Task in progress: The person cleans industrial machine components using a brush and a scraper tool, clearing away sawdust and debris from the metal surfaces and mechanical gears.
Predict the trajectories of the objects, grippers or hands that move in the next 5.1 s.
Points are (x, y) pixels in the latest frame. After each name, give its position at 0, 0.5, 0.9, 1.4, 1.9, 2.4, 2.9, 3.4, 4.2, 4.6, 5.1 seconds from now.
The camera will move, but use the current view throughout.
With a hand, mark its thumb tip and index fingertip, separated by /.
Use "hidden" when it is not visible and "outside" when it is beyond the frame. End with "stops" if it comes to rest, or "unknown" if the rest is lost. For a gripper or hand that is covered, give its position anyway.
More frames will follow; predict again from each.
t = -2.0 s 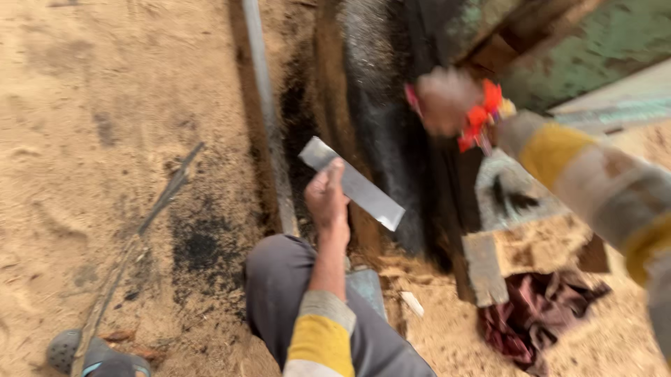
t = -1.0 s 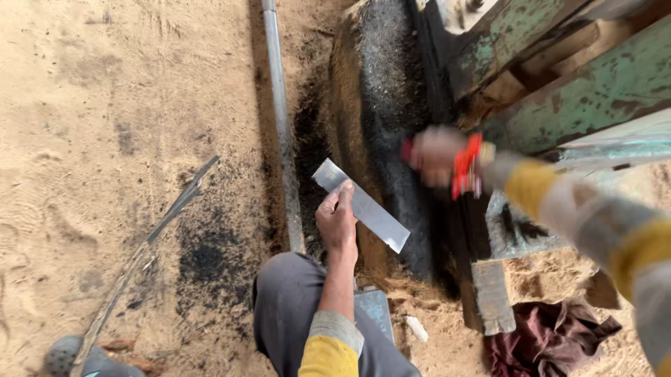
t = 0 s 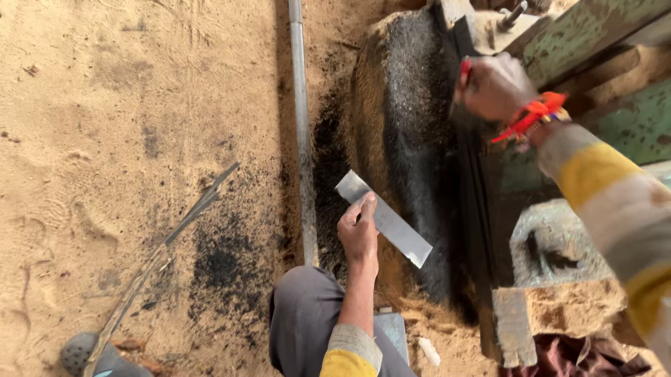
flat metal scraper blade: (384, 219) (384, 216) (388, 218) (392, 213) (389, 211) (386, 212) (395, 209) (429, 171) (434, 193) (432, 184) (433, 185)
red-handled paintbrush: (462, 89) (459, 155) (467, 128) (445, 112) (425, 81) (417, 53) (464, 8) outside outside outside (414, 16)
left hand: (368, 198)/(369, 193) (366, 197)/(368, 192) (371, 197)/(372, 193) (376, 197)/(378, 191) (374, 190)/(375, 183) (372, 191)/(374, 187) (391, 191)/(387, 184) (444, 171)/(428, 152) (446, 195)/(433, 180) (445, 183)/(432, 168) (445, 176)/(432, 163)
right hand: (464, 100)/(474, 94) (459, 150)/(469, 143) (461, 123)/(472, 120) (437, 119)/(448, 116) (434, 85)/(429, 86) (423, 58)/(418, 62) outside outside outside outside (419, 11)/(424, 16)

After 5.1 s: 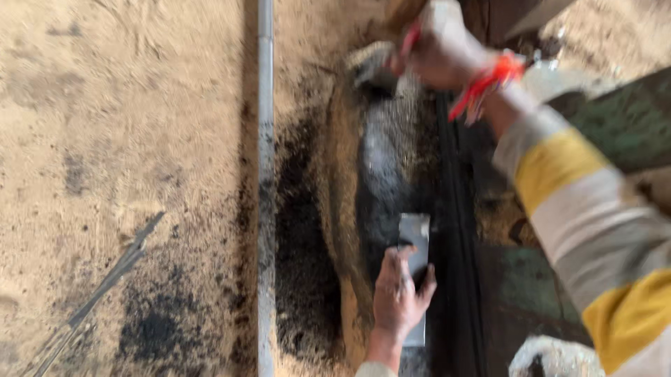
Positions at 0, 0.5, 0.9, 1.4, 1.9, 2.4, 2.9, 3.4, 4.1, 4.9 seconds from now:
flat metal scraper blade: (413, 279) (412, 277) (415, 280) (413, 283) (411, 281) (412, 280) (415, 281) (413, 282) (396, 288) (284, 305)
red-handled paintbrush: (396, 59) (409, 54) (420, 51) (373, 104) (436, 93) (400, 118) (415, 114) (435, 91) (399, 146) (441, 122)
left hand: (429, 266)/(413, 249) (429, 267)/(413, 248) (430, 269)/(414, 251) (429, 269)/(411, 252) (431, 267)/(413, 249) (429, 270)/(412, 251) (432, 268)/(416, 249) (431, 266)/(412, 247) (410, 260)/(376, 224) (258, 267)/(267, 284)
right hand: (403, 53)/(409, 59) (432, 45)/(438, 43) (404, 56)/(411, 52) (383, 97)/(391, 103) (431, 90)/(439, 102) (399, 115)/(410, 124) (407, 115)/(403, 112) (426, 91)/(432, 90) (392, 145)/(391, 141) (432, 122)/(443, 126)

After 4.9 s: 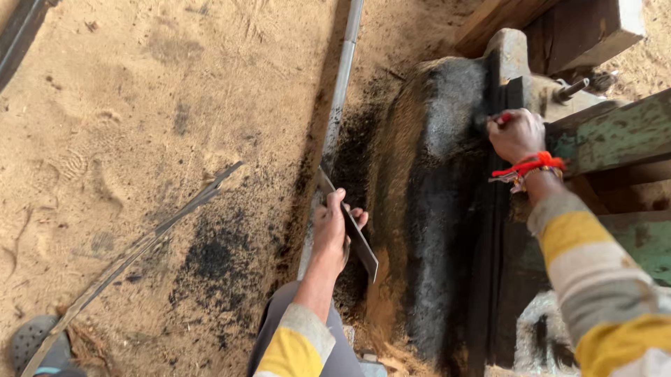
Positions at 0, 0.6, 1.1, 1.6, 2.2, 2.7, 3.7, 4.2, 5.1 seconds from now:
red-handled paintbrush: (495, 123) (489, 138) (479, 161) (482, 144) (465, 135) (439, 146) (452, 165) (515, 66) (484, 125)
left hand: (338, 189)/(339, 207) (346, 188)/(344, 203) (349, 187)/(346, 199) (352, 189)/(348, 197) (355, 188)/(353, 196) (353, 191)/(352, 198) (351, 190)/(351, 196) (356, 186)/(355, 192) (352, 183)/(351, 197)
right hand: (488, 121)/(496, 126) (493, 132)/(499, 139) (482, 153)/(497, 163) (482, 141)/(492, 155) (460, 125)/(460, 127) (436, 142)/(432, 139) (451, 160)/(448, 168) (507, 62)/(518, 65) (481, 126)/(483, 127)

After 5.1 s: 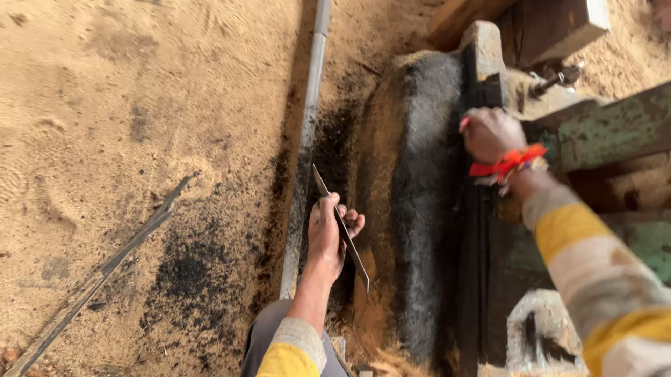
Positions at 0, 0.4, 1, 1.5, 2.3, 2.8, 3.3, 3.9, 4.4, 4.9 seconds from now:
flat metal scraper blade: (341, 227) (348, 228) (345, 233) (338, 246) (335, 237) (333, 236) (334, 237) (335, 235) (334, 229) (331, 225)
red-handled paintbrush: (467, 124) (499, 99) (482, 170) (439, 217) (479, 224) (445, 240) (441, 250) (425, 281) (472, 268) (441, 295)
left hand: (337, 194)/(337, 208) (344, 197)/(345, 205) (346, 201)/(344, 210) (331, 210)/(334, 217) (315, 212)/(299, 222) (309, 214)/(317, 225) (308, 218)/(310, 228) (305, 217)/(304, 224) (306, 212)/(318, 222) (302, 211)/(313, 218)
right hand: (464, 125)/(465, 126) (496, 107)/(494, 110) (474, 173)/(471, 170) (440, 222)/(440, 214) (468, 226)/(466, 222) (452, 240)/(448, 235) (427, 259)/(426, 249) (424, 284)/(425, 275) (462, 272)/(464, 264) (431, 302)/(431, 290)

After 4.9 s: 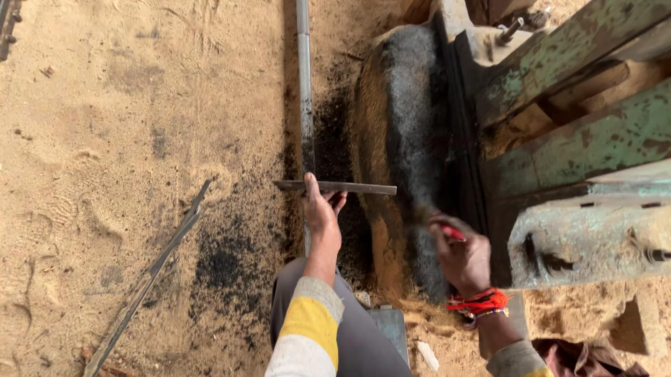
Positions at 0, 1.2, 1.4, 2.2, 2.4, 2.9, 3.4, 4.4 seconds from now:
flat metal scraper blade: (335, 187) (379, 241) (403, 256) (475, 265) (439, 264) (426, 258) (430, 256) (415, 247)
red-handled paintbrush: (438, 225) (545, 257) (582, 260) (562, 256) (617, 220) (535, 211) (490, 222) (497, 210)
left hand: (307, 177)/(319, 186) (343, 216)/(379, 210) (373, 227)/(411, 229) (481, 235)/(468, 244) (453, 225)/(431, 235) (432, 226)/(423, 236) (430, 217)/(423, 235) (412, 211)/(408, 233)
right hand: (431, 233)/(429, 224) (556, 250)/(549, 245) (584, 252)/(579, 249) (569, 244)/(573, 244) (632, 226)/(633, 238) (583, 213)/(580, 220) (487, 219)/(488, 229) (499, 203)/(496, 208)

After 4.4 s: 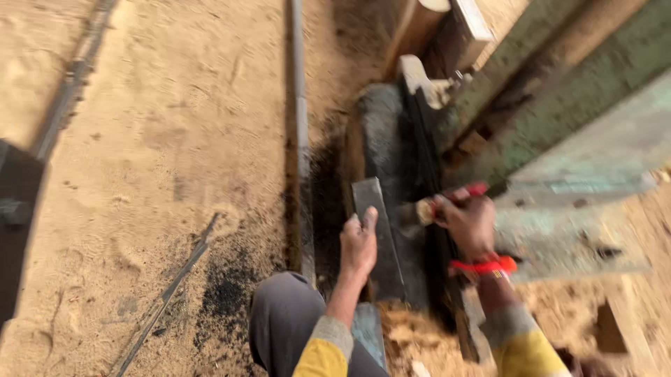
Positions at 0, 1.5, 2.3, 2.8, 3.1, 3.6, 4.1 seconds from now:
flat metal scraper blade: (379, 239) (413, 242) (462, 240) (466, 252) (487, 261) (456, 272) (446, 261)
red-handled paintbrush: (440, 204) (637, 201) (537, 216) (570, 243) (568, 236) (579, 272) (607, 253)
left hand: (372, 207)/(374, 230) (400, 210)/(415, 213) (456, 211)/(460, 215) (489, 240)/(464, 227) (509, 262)/(492, 253) (469, 249)/(470, 256) (450, 239)/(455, 244)
right hand: (441, 198)/(439, 202) outside/(656, 192) (569, 225)/(563, 211) (576, 243)/(582, 243) (565, 236)/(562, 238) (598, 272)/(597, 272) (594, 259)/(588, 259)

